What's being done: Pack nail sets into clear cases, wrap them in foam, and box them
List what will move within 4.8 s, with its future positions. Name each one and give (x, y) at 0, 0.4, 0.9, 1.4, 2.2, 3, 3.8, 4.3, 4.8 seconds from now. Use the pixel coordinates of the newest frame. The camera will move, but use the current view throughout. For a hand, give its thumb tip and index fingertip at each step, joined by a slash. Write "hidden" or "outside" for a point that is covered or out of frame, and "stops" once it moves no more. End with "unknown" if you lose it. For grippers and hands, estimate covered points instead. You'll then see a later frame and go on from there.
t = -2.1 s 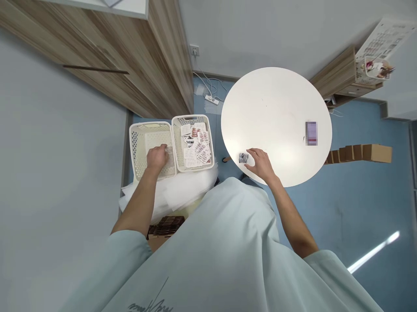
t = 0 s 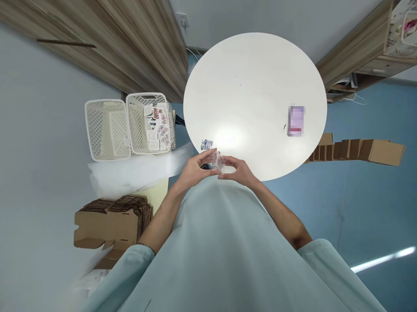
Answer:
clear plastic hinged case: (218, 162) (215, 163) (214, 155) (188, 162) (181, 162) (220, 157) (235, 159) (239, 161) (237, 165)
card of dark press-on nails: (207, 145) (207, 145) (207, 145) (206, 145) (214, 146) (221, 161) (232, 166) stops
left hand: (223, 173)/(218, 149) (215, 170)/(215, 151) (205, 167)/(204, 144) (182, 164)/(181, 151) (173, 166)/(174, 157) (212, 156)/(216, 149) (230, 159)/(232, 152) (235, 161)/(236, 153) (232, 159)/(233, 153)
right hand: (216, 178)/(216, 158) (219, 173)/(217, 158) (218, 150)/(220, 156) (204, 145)/(208, 145) (213, 147)/(215, 144) (224, 162)/(226, 158) (251, 148)/(251, 147) (257, 147)/(256, 141) (249, 171)/(242, 169)

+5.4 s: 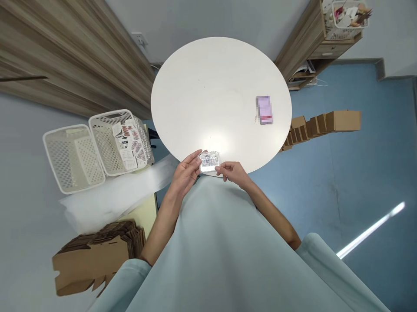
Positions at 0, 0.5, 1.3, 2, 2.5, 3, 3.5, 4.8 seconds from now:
clear plastic hinged case: (209, 161) (201, 159) (190, 153) (186, 153) stops
card of dark press-on nails: (209, 161) (201, 160) (190, 154) (186, 154) stops
white foam wrapping sheet: hidden hidden hidden hidden (103, 202) (102, 202) (103, 202) (164, 164)
left hand: (202, 159)/(203, 150) (194, 167)/(193, 161) (185, 160)/(185, 159) (172, 160)/(173, 161) (124, 193)/(118, 193) (121, 200)/(119, 200) (120, 202)/(124, 201) (158, 162)/(150, 162)
right hand: (215, 167)/(218, 173) (205, 164)/(210, 171) (196, 158)/(195, 163) (191, 156)/(194, 163) (156, 164)/(161, 167) (144, 170)/(150, 171) (143, 172)/(147, 173) (171, 166)/(180, 163)

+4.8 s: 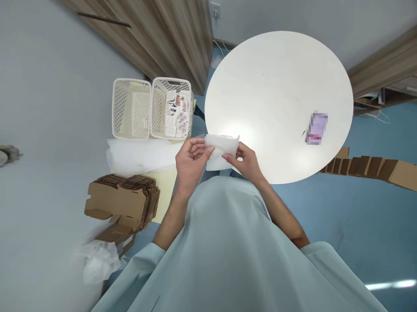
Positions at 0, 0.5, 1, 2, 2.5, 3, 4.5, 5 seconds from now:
clear plastic hinged case: (224, 140) (224, 140) (224, 140) (224, 140) (224, 140) (224, 140) (260, 144) (259, 144)
card of dark press-on nails: (224, 141) (224, 141) (224, 141) (224, 141) (224, 141) (224, 141) (261, 144) (260, 144)
white foam wrapping sheet: (221, 152) (274, 164) (284, 173) (279, 164) (274, 133) (262, 132) (272, 140) (277, 137)
left hand: (215, 147)/(206, 143) (267, 153)/(253, 152) (283, 169)/(272, 164) (268, 147)/(254, 146) (261, 136)/(253, 137) (248, 135)/(244, 138) (253, 150)/(260, 137) (253, 150)/(259, 138)
right hand: (223, 154)/(228, 153) (288, 165)/(268, 168) (274, 168)/(272, 162) (285, 163)/(291, 169) (287, 115)/(294, 124) (272, 132)/(278, 129) (279, 155)/(282, 153) (277, 154)/(275, 156)

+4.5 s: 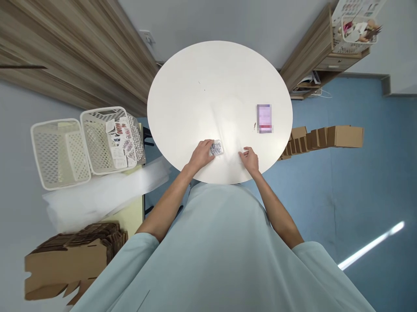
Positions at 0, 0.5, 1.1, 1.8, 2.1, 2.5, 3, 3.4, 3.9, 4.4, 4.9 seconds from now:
white foam wrapping sheet: (227, 141) (226, 137) (211, 136) (213, 139) (213, 140) (215, 148) (215, 148) (213, 143) (210, 139) (211, 139) (213, 150)
left hand: (212, 156)/(215, 142) (213, 156)/(215, 142) (207, 150)/(208, 152) (206, 151)/(206, 149) (211, 153)/(218, 144) (224, 176)/(220, 157) (216, 169)/(219, 159) (214, 159)/(214, 157) (206, 151)/(203, 152) (211, 152)/(213, 146) (217, 165)/(212, 154)
right hand: (240, 153)/(243, 150) (235, 153)/(235, 155) (210, 159)/(208, 162) (219, 149)/(221, 150) (220, 149)/(222, 150) (223, 157)/(228, 157) (229, 161)/(225, 158) (224, 156)/(221, 154) (220, 148)/(221, 144) (218, 155)/(213, 147) (219, 163)/(217, 155)

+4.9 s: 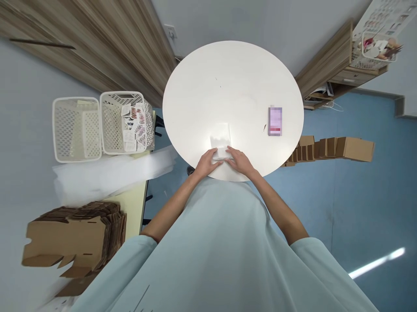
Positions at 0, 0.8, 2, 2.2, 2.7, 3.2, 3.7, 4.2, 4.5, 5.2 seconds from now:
white foam wrapping sheet: (221, 145) (221, 138) (222, 145) (222, 144) (216, 149) (195, 156) stops
left hand: (223, 160)/(220, 149) (219, 142)/(214, 135) (220, 149)/(214, 153) (219, 147)/(215, 149) (212, 151)/(207, 150) (191, 160)/(187, 157) (182, 169)/(180, 162) (103, 238)/(101, 232) (107, 241)/(108, 235) (97, 241)/(106, 233)
right hand: (226, 158)/(224, 151) (227, 141)/(229, 130) (227, 145)/(227, 149) (227, 142)/(228, 138) (221, 155)/(222, 150) (197, 165)/(198, 158) (192, 168)/(196, 158) (125, 214)/(127, 203) (101, 237)/(103, 226) (118, 242)/(115, 237)

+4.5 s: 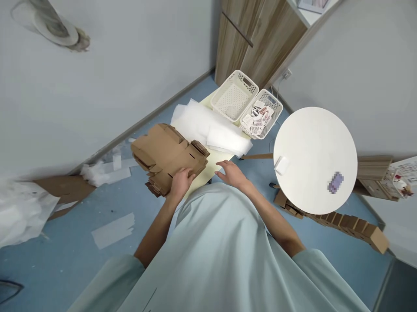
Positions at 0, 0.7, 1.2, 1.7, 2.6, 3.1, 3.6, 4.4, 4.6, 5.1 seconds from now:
brown cardboard mailer box blank: (168, 156) (168, 156) (167, 155) (263, 115) (315, 170) (312, 169) stops
left hand: (193, 175)/(194, 170) (190, 170)/(193, 168) (178, 164)/(181, 160) (260, 159)/(287, 148) (299, 182)/(304, 185) (295, 183)/(299, 177) (293, 173)/(293, 176) (296, 169)/(297, 167) (297, 169)/(298, 168) (297, 165)/(295, 164)
right hand: (216, 172)/(215, 164) (204, 182)/(200, 176) (205, 185)/(199, 177) (297, 159)/(286, 155) (322, 189)/(316, 192) (323, 182)/(323, 181) (311, 174)/(315, 170) (304, 184)/(314, 174) stops

